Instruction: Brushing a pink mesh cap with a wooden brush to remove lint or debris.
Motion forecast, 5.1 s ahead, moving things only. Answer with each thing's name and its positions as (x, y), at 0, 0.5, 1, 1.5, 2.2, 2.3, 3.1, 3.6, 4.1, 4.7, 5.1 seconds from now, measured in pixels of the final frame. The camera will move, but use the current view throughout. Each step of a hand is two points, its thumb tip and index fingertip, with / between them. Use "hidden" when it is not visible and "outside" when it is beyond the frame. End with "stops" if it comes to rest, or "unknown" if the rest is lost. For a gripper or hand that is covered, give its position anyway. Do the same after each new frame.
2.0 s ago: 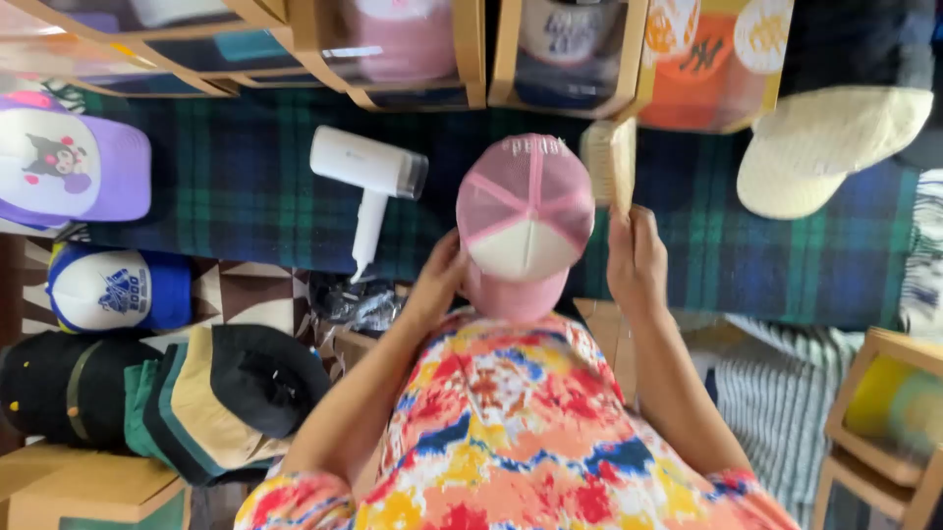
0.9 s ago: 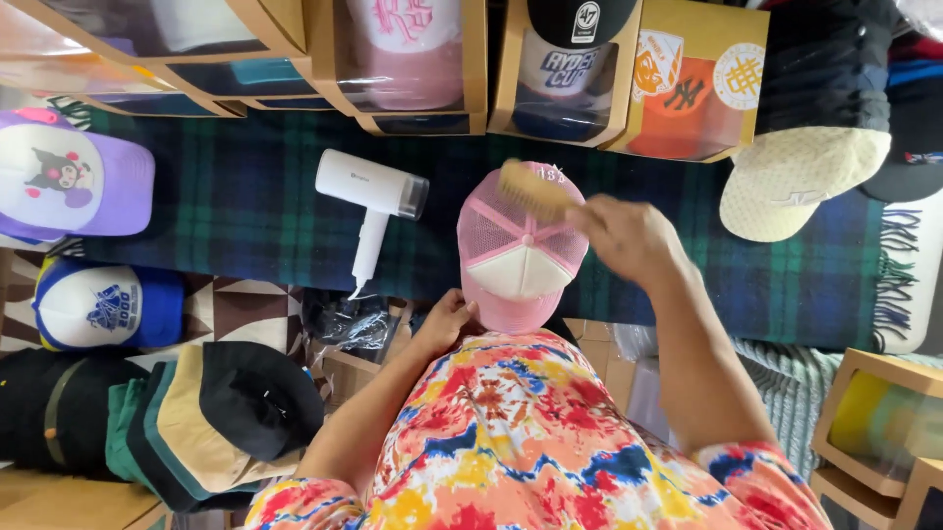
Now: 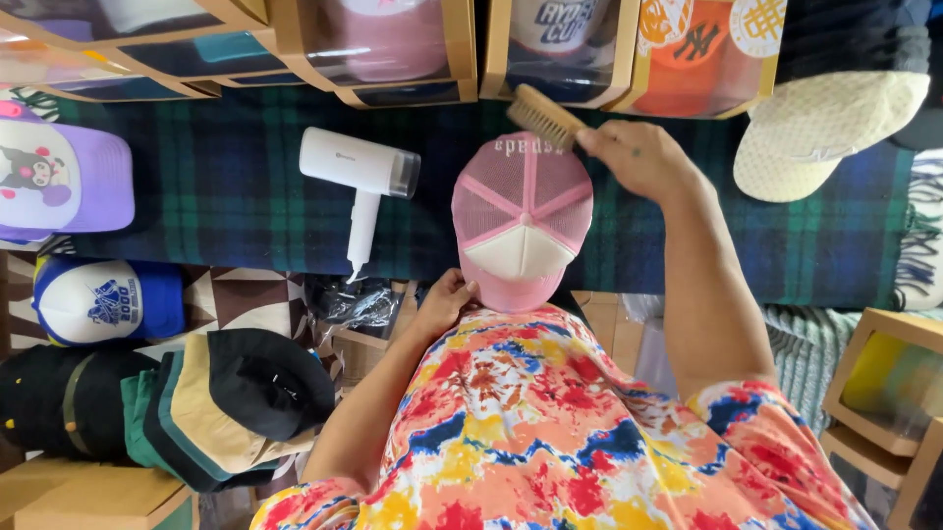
wooden brush: (545, 118) (613, 177) (636, 203) (514, 160) (458, 150) (461, 124) (559, 186) (532, 163) (476, 159) (455, 200) (511, 183)
left hand: (471, 282)/(472, 276) (469, 284)/(471, 280) (463, 268)/(459, 275) (482, 200)/(483, 213) (433, 146)/(424, 148) (444, 130)/(416, 135) (536, 178)/(506, 186) (491, 200)/(473, 202) (455, 202)/(431, 216) (443, 242)/(446, 251) (492, 220)/(474, 234)
right hand: (585, 135)/(596, 153) (629, 213)/(630, 231) (623, 251)/(613, 256) (506, 257)/(508, 253) (507, 260)/(508, 258) (505, 262)/(504, 258) (508, 263)/(508, 260) (510, 259)/(509, 256) (509, 258)/(507, 257) (522, 243)/(548, 195) (523, 248)/(556, 198)

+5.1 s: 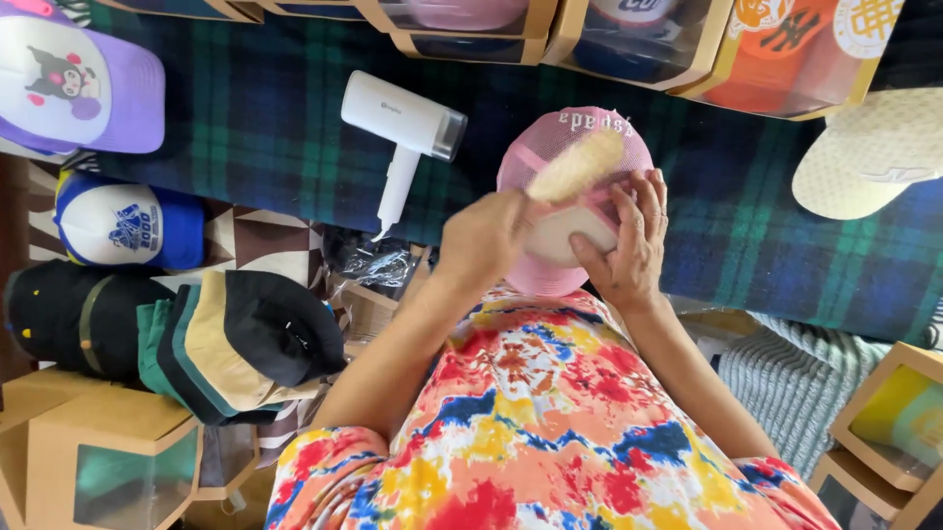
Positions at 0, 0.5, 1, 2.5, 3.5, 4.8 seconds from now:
wooden brush: (573, 168) (587, 200) (495, 147) (474, 205) (542, 114) (591, 192)
left hand: (548, 204)/(523, 216) (545, 237)/(529, 231) (478, 181)/(462, 195) (464, 228)/(457, 249) (510, 151)/(494, 171) (580, 258)/(581, 241)
right hand: (571, 237)/(615, 189) (569, 236)/(615, 191) (571, 234)/(617, 188) (571, 236)/(614, 190) (570, 235)/(615, 190) (630, 246)/(630, 199)

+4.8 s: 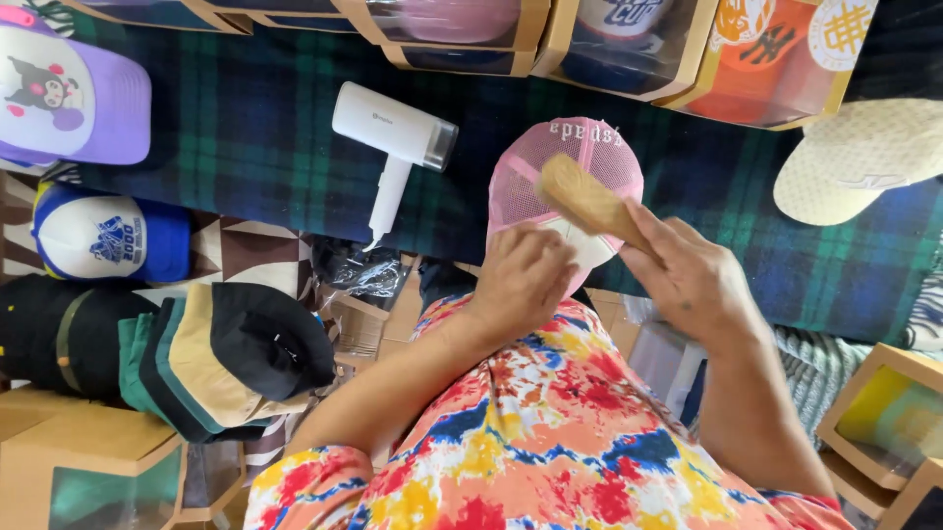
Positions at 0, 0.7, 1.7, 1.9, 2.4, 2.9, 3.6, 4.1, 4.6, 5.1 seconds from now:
wooden brush: (588, 200) (608, 131) (615, 124) (594, 102) (654, 113) (644, 133) (615, 191) (651, 224) (659, 230) (659, 217)
left hand: (579, 265)/(579, 248) (610, 245)/(614, 238) (609, 248)/(606, 240) (615, 248)/(610, 239) (606, 251)/(605, 239) (584, 267)/(591, 244) (578, 270)/(590, 245) stops
right hand: (627, 253)/(627, 207) (658, 169)/(652, 140) (645, 134)/(640, 134) (651, 117)/(640, 102) (679, 157)/(689, 129) (665, 189)/(678, 158) (633, 241)/(636, 254) (648, 267)/(621, 277) (649, 282)/(639, 280) (660, 260)/(637, 274)

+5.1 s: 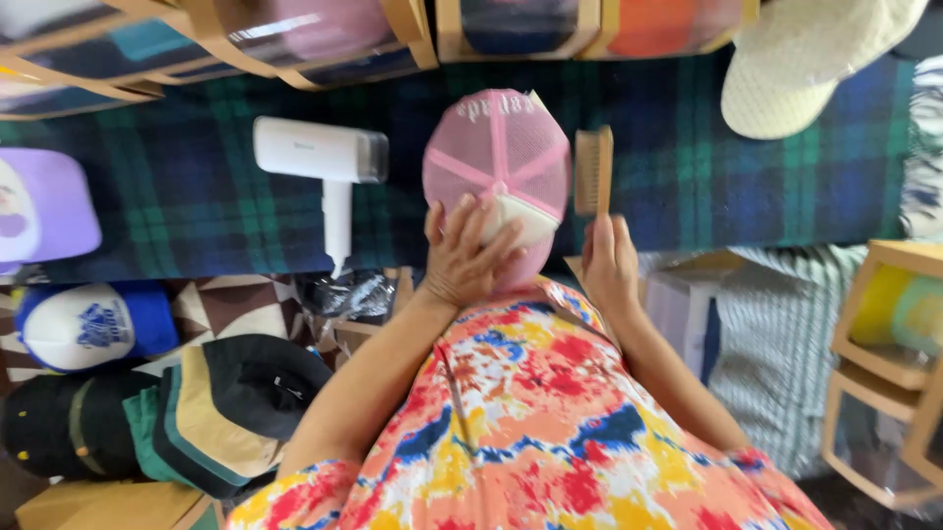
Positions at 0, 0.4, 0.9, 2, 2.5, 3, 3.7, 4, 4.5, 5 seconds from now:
wooden brush: (597, 174) (532, 194) (593, 198) (583, 160) (588, 190) (570, 129) (593, 187) (548, 118) (563, 128) (469, 105)
left hand: (517, 252)/(521, 225) (521, 247)/(522, 226) (519, 250)/(523, 228) (519, 251)/(525, 227) (519, 248)/(526, 225) (518, 248)/(524, 228) (518, 248)/(524, 226) (523, 249)/(524, 226) (539, 228)/(530, 184) (439, 133)/(417, 145)
right hand: (608, 216)/(591, 235) (555, 237)/(568, 238) (601, 240)/(577, 255) (596, 197)/(583, 222) (602, 222)/(594, 243) (595, 149)/(601, 181) (605, 222)/(590, 244) (574, 166)/(582, 179) (566, 196)/(579, 193) (498, 229)/(499, 219)

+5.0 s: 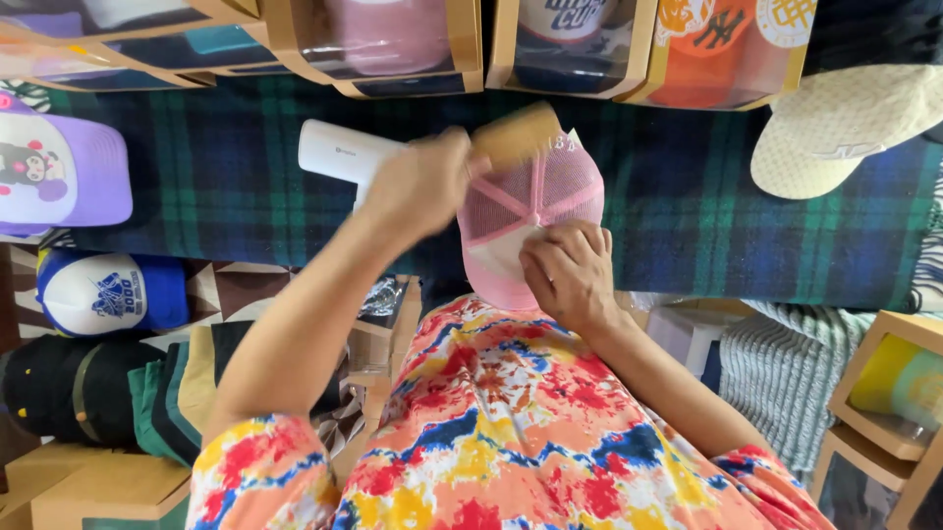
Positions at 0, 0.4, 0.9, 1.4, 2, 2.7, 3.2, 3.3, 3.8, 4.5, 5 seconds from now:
wooden brush: (514, 137) (517, 115) (564, 122) (560, 163) (502, 150) (449, 223) (443, 135) (451, 126) (484, 187) (428, 222) (476, 226)
pink mesh cap with white front: (530, 218) (528, 210) (529, 214) (529, 212) (525, 218) (540, 209) (542, 187) (543, 180) (543, 173) (538, 181) (538, 181)
left hand: (483, 160)/(458, 167) (502, 105)/(475, 125) (541, 113)/(510, 140) (530, 172)/(488, 174) (474, 190)/(463, 193) (453, 250)/(443, 275) (454, 174)/(463, 178) (469, 166)/(475, 170) (473, 227)/(458, 240) (447, 256)/(451, 265) (423, 236)/(472, 234)
right hand: (524, 257)/(527, 247) (523, 248)/(527, 246) (523, 252)/(531, 248) (529, 255)/(529, 250) (531, 249)/(534, 246) (552, 232)/(571, 224) (605, 158)/(607, 136) (609, 151)/(595, 138) (612, 158)/(622, 128) (542, 261)/(549, 260) (504, 261)/(510, 245)

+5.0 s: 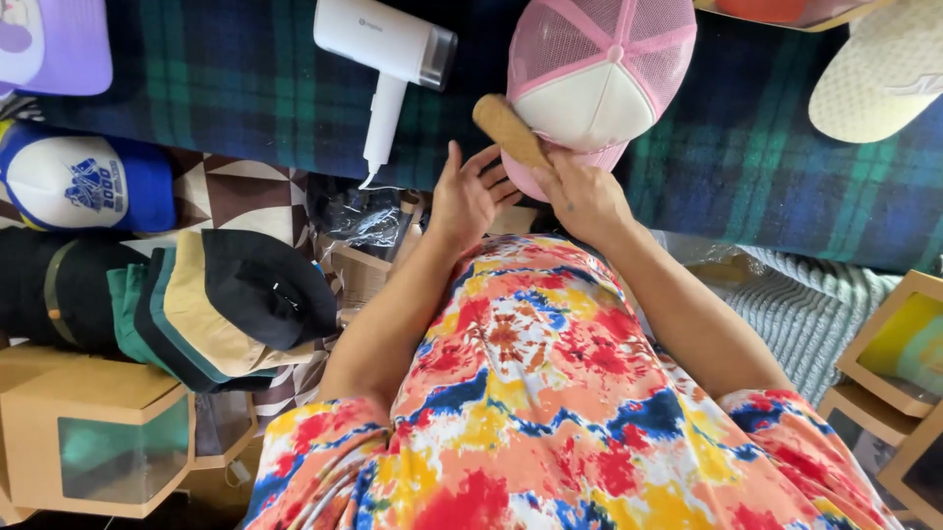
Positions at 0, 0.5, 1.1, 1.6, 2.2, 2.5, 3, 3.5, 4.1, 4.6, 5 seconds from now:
wooden brush: (511, 132) (532, 179) (635, 190) (680, 154) (644, 184) (634, 172) (638, 169) (738, 83) (583, 146) (646, 142) (629, 134)
left hand: (450, 140)/(501, 147) (484, 133)/(517, 152) (503, 144)/(507, 157) stops
right hand: (539, 174)/(545, 159) (578, 209)/(577, 210) (660, 212)/(670, 213) (689, 182)/(709, 189) (662, 209)/(684, 206) (651, 193)/(675, 186) (655, 189)/(683, 187) (736, 130)/(747, 158) (606, 180)/(628, 180) (653, 168)/(667, 180) (643, 158)/(662, 168)

